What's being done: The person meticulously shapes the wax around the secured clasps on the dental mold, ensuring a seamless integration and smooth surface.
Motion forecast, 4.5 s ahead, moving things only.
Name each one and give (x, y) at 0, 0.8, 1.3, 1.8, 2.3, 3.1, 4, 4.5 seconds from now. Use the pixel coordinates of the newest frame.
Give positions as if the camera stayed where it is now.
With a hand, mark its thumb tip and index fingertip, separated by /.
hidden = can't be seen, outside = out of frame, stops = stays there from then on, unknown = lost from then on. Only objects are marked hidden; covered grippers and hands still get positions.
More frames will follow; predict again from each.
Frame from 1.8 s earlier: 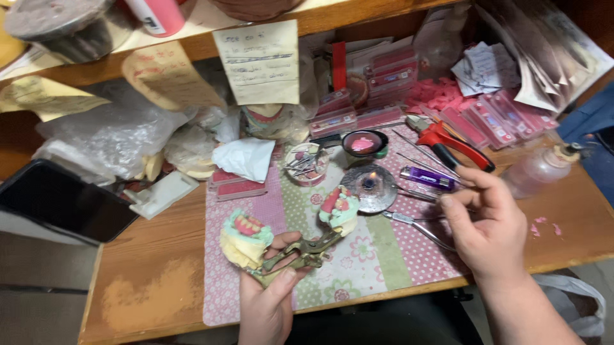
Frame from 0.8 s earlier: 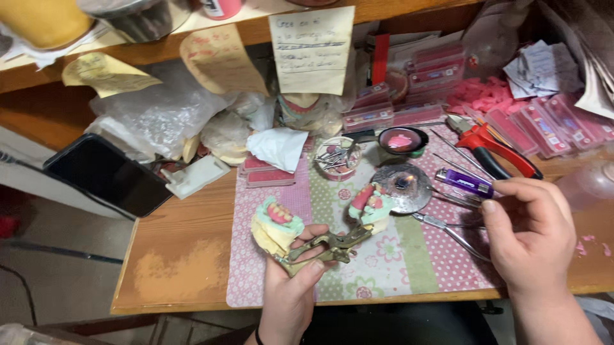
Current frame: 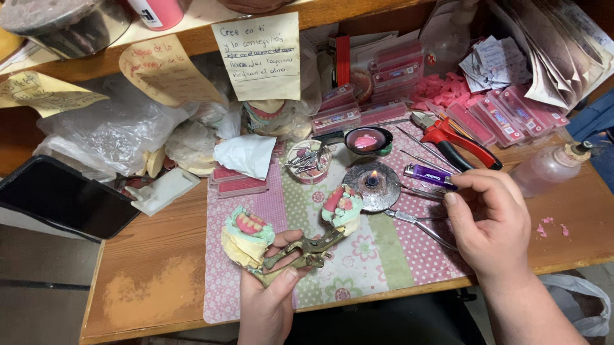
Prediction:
dental molds on hinged brass articulator: (293, 238) (293, 238) (279, 236) (269, 232) (276, 245) (309, 235) (313, 238) (318, 237)
left hand: (295, 271)/(282, 233) (295, 270)/(277, 230) (285, 274)/(260, 232) (288, 278)/(247, 238) (297, 298)/(241, 254) (325, 339)/(268, 268) (247, 189)/(283, 204) (274, 220)/(285, 196)
right hand: (451, 192)/(456, 181) (453, 191)/(456, 183) (375, 272)/(369, 259) (298, 305)/(294, 259) (293, 304)/(299, 255) (352, 253)/(333, 230) (350, 237)/(337, 231) (349, 231)/(337, 220)

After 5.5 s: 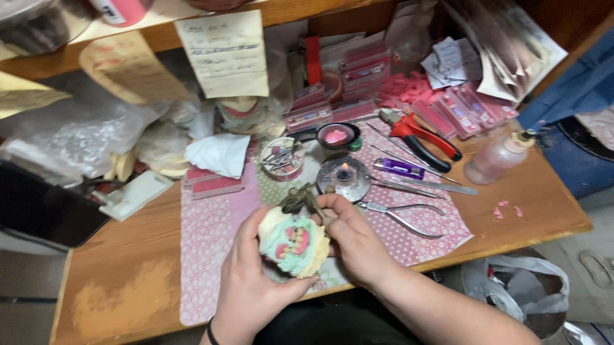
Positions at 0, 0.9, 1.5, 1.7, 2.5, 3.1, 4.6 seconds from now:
dental molds on hinged brass articulator: (295, 235) (285, 230) (285, 232) (284, 232) stops
long metal wax spatula with spoon end: (413, 165) (396, 156) (426, 171) (389, 213) (360, 227) (359, 228) (358, 232)
left hand: (313, 279)/(263, 209) (307, 270)/(253, 208) (307, 273)/(252, 211) stops
right hand: (323, 222)/(313, 209) (428, 170)/(426, 159) (415, 179)/(413, 176) (340, 220)/(350, 216) (310, 233)/(317, 230) stops

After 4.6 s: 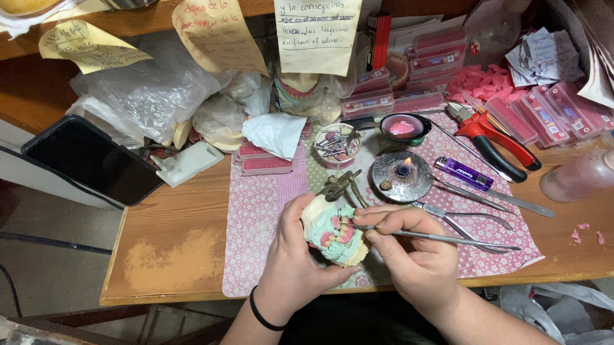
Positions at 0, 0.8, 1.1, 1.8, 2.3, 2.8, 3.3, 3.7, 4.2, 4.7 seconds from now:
long metal wax spatula with spoon end: (434, 237) (435, 229) (431, 212) (426, 213) (427, 215) (429, 222) (429, 226) (435, 227) (434, 232) (435, 226)

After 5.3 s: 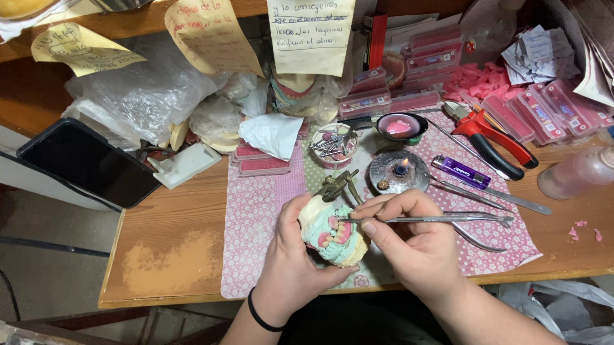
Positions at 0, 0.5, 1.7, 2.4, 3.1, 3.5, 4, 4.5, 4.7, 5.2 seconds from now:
long metal wax spatula with spoon end: (427, 219) (427, 222) (427, 221) (523, 127) (490, 98) (544, 97) (459, 150) (474, 167) stops
left hand: (355, 269)/(304, 198) (354, 269)/(305, 198) (356, 269)/(304, 198) (352, 268)/(304, 197) (351, 269)/(304, 197) (352, 269)/(304, 197) (350, 267)/(306, 199) (347, 273)/(316, 197) (345, 275)/(330, 196) (342, 270)/(324, 192)
right hand: (368, 225)/(383, 224) (369, 225)/(386, 224) (373, 229)/(392, 226) (454, 132)/(479, 127) (441, 112)/(459, 113) (498, 104)/(503, 105) (484, 165)/(472, 155) (431, 211)/(424, 199) (373, 259)/(376, 207) (353, 267)/(368, 211)

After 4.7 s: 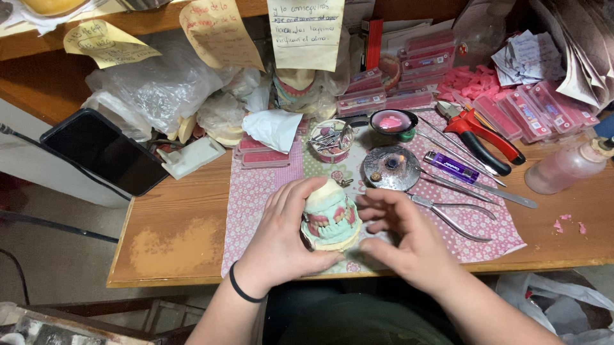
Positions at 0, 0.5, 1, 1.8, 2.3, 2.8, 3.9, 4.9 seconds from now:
dental molds on hinged brass articulator: (330, 214) (328, 214) (329, 212) (327, 217) (312, 202) (308, 199) (303, 196) (301, 199)
long metal wax spatula with spoon end: (460, 159) (460, 159) (460, 159) (460, 159) (460, 159) (460, 159) (456, 148) (390, 190)
left hand: (337, 257)/(324, 183) (334, 253)/(319, 179) (329, 247)/(314, 174) (327, 218)/(326, 185) (306, 185)/(298, 176) (303, 194)/(279, 166) (312, 257)/(301, 245) (333, 234)/(329, 222)
right hand: (363, 243)/(368, 196) (345, 251)/(361, 200) (342, 252)/(356, 198) (341, 251)/(342, 202) (349, 242)/(348, 193) (356, 234)/(360, 190) (483, 165)/(482, 160) (367, 207)/(378, 194)

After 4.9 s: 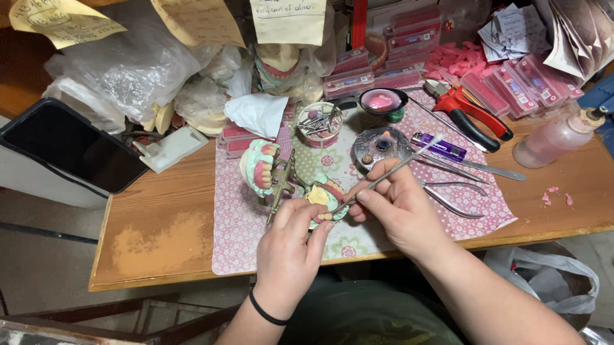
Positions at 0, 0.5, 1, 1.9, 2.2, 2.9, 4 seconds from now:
long metal wax spatula with spoon end: (386, 175) (373, 170) (362, 160) (469, 122) (444, 129) (459, 137) (459, 137)
left hand: (327, 224)/(323, 212) (328, 224)/(324, 213) (328, 224)/(324, 210) (262, 228)/(263, 227) (232, 202)/(232, 200) (269, 207)/(241, 148) (284, 206)/(252, 170)
right hand: (362, 194)/(372, 180) (352, 193)/(363, 181) (343, 191)/(350, 184) (485, 141)/(482, 131) (479, 146)/(468, 139) (463, 166)/(453, 165) (434, 156)/(425, 156)

